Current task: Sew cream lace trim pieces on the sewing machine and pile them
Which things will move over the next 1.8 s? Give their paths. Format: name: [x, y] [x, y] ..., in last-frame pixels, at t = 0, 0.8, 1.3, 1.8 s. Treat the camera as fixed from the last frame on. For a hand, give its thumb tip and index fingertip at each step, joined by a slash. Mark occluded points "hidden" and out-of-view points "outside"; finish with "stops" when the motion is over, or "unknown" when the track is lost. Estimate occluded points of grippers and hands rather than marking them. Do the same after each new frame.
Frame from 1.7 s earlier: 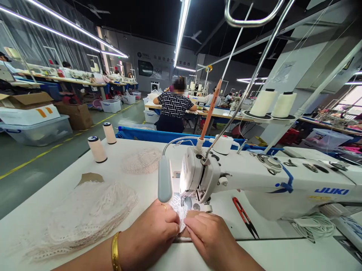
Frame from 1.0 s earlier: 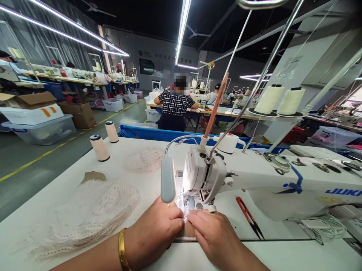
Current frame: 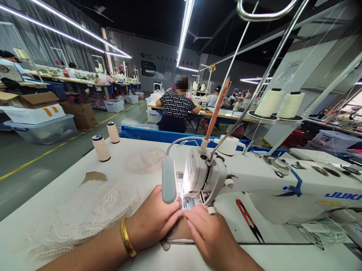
cream lace piece: [182, 199] [189, 209] stops
left hand: [180, 208]/[183, 211] [179, 214]/[179, 226] [179, 222]/[184, 231] [179, 222]/[185, 229]
right hand: [194, 221]/[181, 216] [203, 234]/[188, 231] [199, 231]/[192, 235] [199, 226]/[187, 223]

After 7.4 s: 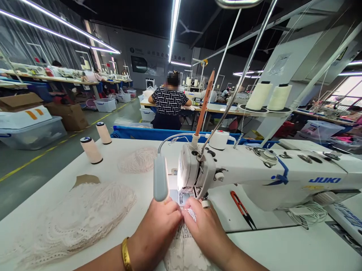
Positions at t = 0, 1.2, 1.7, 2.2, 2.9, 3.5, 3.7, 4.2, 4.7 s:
cream lace piece: [184, 244] [185, 238] [183, 232] [184, 208] [181, 209] [183, 207] [184, 208] [183, 210] [185, 214]
left hand: [179, 213]/[180, 222] [176, 217]/[181, 217] [175, 256]/[176, 237] [178, 213]/[177, 215] [176, 218]/[172, 223] [175, 211]/[176, 221] [175, 211]/[174, 221] [177, 221]/[172, 221] [182, 220]/[181, 233]
right hand: [188, 210]/[187, 215] [192, 208]/[184, 211] [186, 248]/[185, 225] [193, 204]/[188, 204] [195, 201]/[188, 203] [196, 204]/[193, 210] [196, 203]/[196, 211] [196, 202]/[193, 208] [195, 208]/[192, 218]

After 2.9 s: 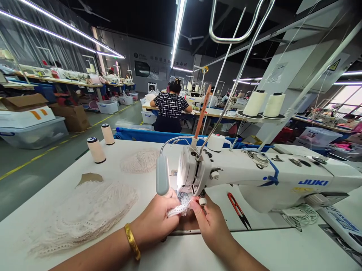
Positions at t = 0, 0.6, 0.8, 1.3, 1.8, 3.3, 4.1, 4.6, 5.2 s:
left hand: [175, 215]/[171, 219] [175, 209]/[175, 218] [174, 209]/[173, 218] [176, 219]/[172, 218] [181, 217]/[179, 229] [181, 203]/[175, 216] [180, 216]/[179, 225] [173, 220]/[175, 233] [174, 215]/[182, 222]
right hand: [193, 199]/[187, 201] [194, 202]/[191, 208] [195, 202]/[194, 210] [195, 200]/[192, 207] [193, 206]/[190, 216] [190, 201]/[183, 207] [192, 217]/[184, 221] [195, 231]/[188, 232] [196, 220]/[184, 218]

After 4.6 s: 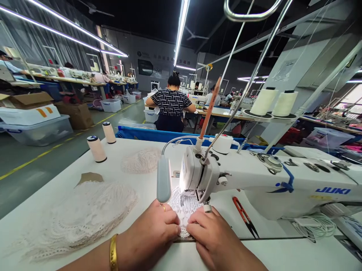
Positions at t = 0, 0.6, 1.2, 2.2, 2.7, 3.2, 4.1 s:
cream lace piece: [183, 211] [182, 206] [181, 198] [183, 230] [183, 230] [182, 221] [183, 204]
left hand: [175, 226]/[177, 240] [176, 220]/[184, 228] [179, 210]/[181, 217] [174, 221]/[172, 233] [179, 228]/[179, 235] [174, 213]/[180, 221] [175, 219]/[178, 230]
right hand: [198, 238]/[191, 239] [199, 226]/[186, 223] [202, 219]/[186, 213] [202, 220]/[196, 231] [197, 226]/[187, 230] [202, 223]/[186, 219] [199, 221]/[185, 220]

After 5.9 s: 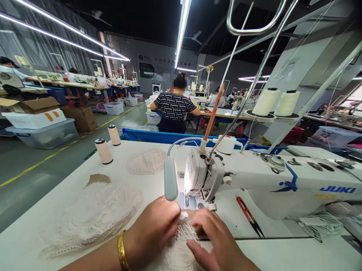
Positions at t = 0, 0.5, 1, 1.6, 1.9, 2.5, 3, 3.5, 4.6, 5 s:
cream lace piece: [180, 239] [186, 244] [185, 244] [185, 245] [185, 245] [191, 248] [195, 250] [190, 245] [196, 237] [195, 233]
left hand: [175, 214]/[174, 224] [178, 219]/[192, 218] [178, 218]/[184, 228] [178, 217]/[187, 223] [178, 218]/[185, 227] [199, 267]/outside [179, 219]/[183, 226] [184, 221]/[184, 231] [184, 215]/[185, 220] [184, 214]/[188, 219]
right hand: [189, 243]/[189, 232] [195, 225]/[191, 231] [194, 226]/[191, 233] [194, 226]/[190, 232] [195, 227]/[188, 222] unknown

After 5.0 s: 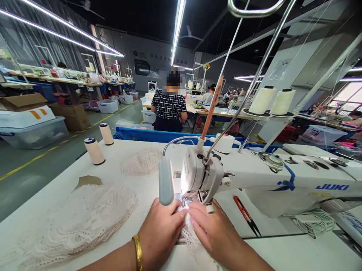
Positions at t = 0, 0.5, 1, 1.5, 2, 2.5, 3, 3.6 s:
cream lace piece: [192, 236] [194, 223] [193, 219] [189, 214] [189, 208] stops
left hand: [181, 216]/[185, 221] [181, 218]/[183, 219] [184, 214]/[183, 224] [185, 225]/[184, 235] [181, 220]/[185, 227] [180, 222]/[187, 226] [181, 213]/[186, 220] [179, 212]/[178, 203]
right hand: [192, 221]/[188, 222] [198, 210]/[193, 212] [195, 214]/[191, 221] [189, 237]/[189, 234] [192, 229]/[188, 226] [193, 231]/[189, 232] [191, 223]/[186, 223] [194, 220]/[186, 208]

